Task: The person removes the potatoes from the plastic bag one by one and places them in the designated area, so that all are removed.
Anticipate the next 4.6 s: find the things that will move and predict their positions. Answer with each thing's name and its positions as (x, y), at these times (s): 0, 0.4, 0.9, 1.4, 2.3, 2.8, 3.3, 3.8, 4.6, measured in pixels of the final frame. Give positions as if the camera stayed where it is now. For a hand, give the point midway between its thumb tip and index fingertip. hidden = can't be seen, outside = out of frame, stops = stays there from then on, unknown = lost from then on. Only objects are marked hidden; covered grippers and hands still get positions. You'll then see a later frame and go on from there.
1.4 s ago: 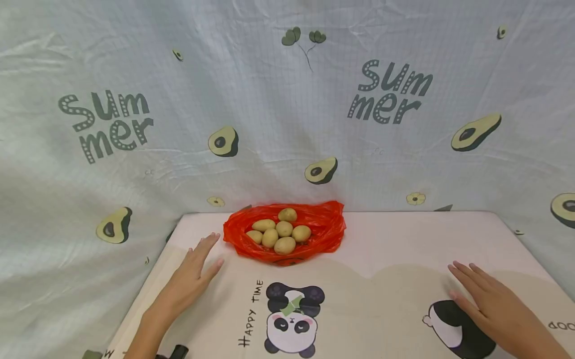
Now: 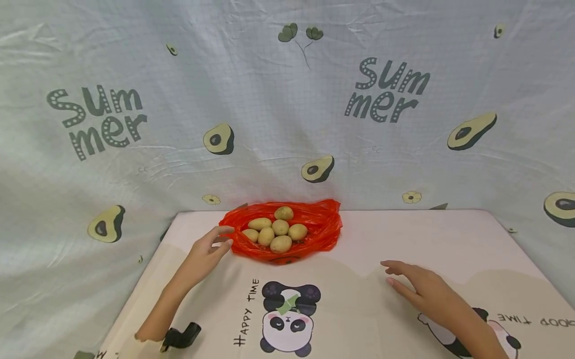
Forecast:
left hand: (230, 237) (235, 230) (239, 222) (239, 232) (236, 229) (236, 235) (232, 237) (224, 234) (235, 232)
right hand: (379, 272) (368, 266) (350, 263) (336, 259) (302, 242) (284, 231) (277, 226) (277, 231) (273, 233)

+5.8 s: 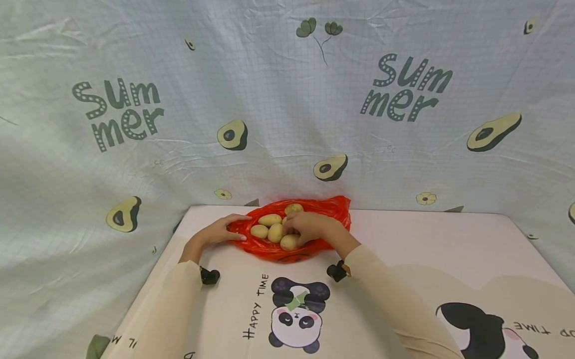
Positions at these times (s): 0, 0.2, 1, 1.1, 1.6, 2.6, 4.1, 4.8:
yellow potato: (290, 241) (290, 241) (290, 244) (290, 244) (288, 242) (299, 228) (324, 230) (343, 235)
right hand: (286, 243) (287, 242) (283, 245) (282, 246) (281, 243) (291, 231) (314, 232) (334, 237)

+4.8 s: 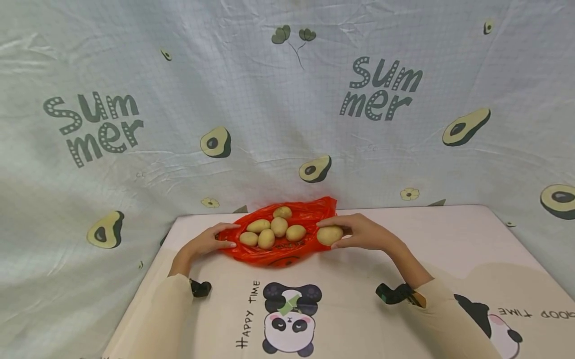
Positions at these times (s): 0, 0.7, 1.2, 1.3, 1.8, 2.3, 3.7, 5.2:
yellow potato: (330, 235) (349, 228) (359, 226) (360, 225) (363, 222) (366, 220) (366, 208) (365, 216)
right hand: (321, 237) (341, 231) (351, 228) (353, 227) (355, 225) (358, 222) (359, 208) (356, 217)

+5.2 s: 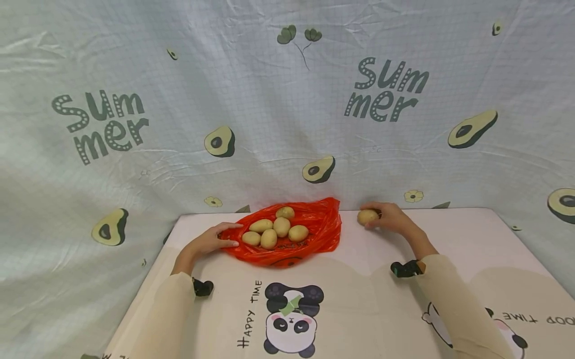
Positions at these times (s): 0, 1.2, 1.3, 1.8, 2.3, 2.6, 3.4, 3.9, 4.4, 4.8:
right hand: (359, 219) (361, 216) (364, 212) (370, 203) (358, 210) (347, 215) (321, 224) (306, 225) (292, 228) (276, 228)

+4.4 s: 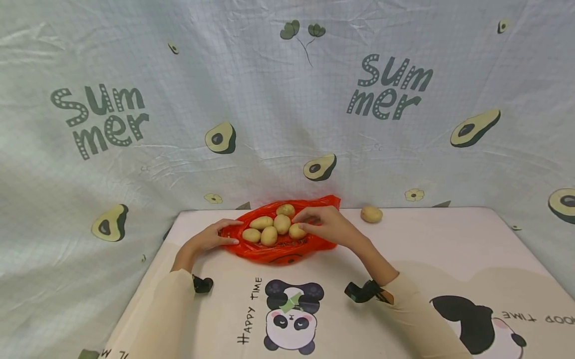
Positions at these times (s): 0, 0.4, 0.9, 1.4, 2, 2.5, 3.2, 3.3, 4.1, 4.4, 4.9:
yellow potato: (252, 235) (252, 235) (252, 235) (252, 235) (252, 236) (253, 233) (262, 224) (264, 223) (279, 219) (284, 218) (293, 217)
right hand: (293, 226) (277, 226) (257, 229) (246, 233) (246, 239) (247, 237) (257, 229) (258, 228) (271, 223) (273, 221) (280, 220)

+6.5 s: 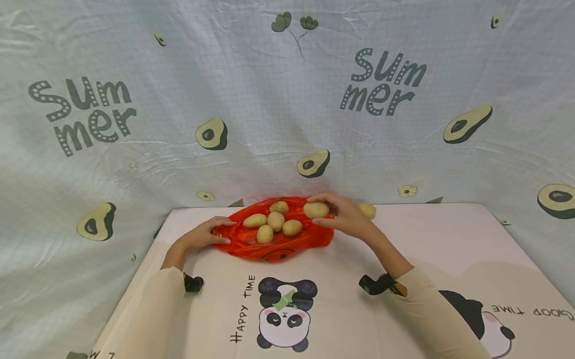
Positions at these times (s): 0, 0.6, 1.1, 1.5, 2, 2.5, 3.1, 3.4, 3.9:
yellow potato: (316, 209) (322, 212) (328, 211) (330, 212) (335, 212) (342, 210) (348, 211) (352, 211) (356, 210)
right hand: (307, 213) (314, 215) (319, 215) (321, 216) (326, 215) (333, 214) (339, 215) (342, 214) (347, 213)

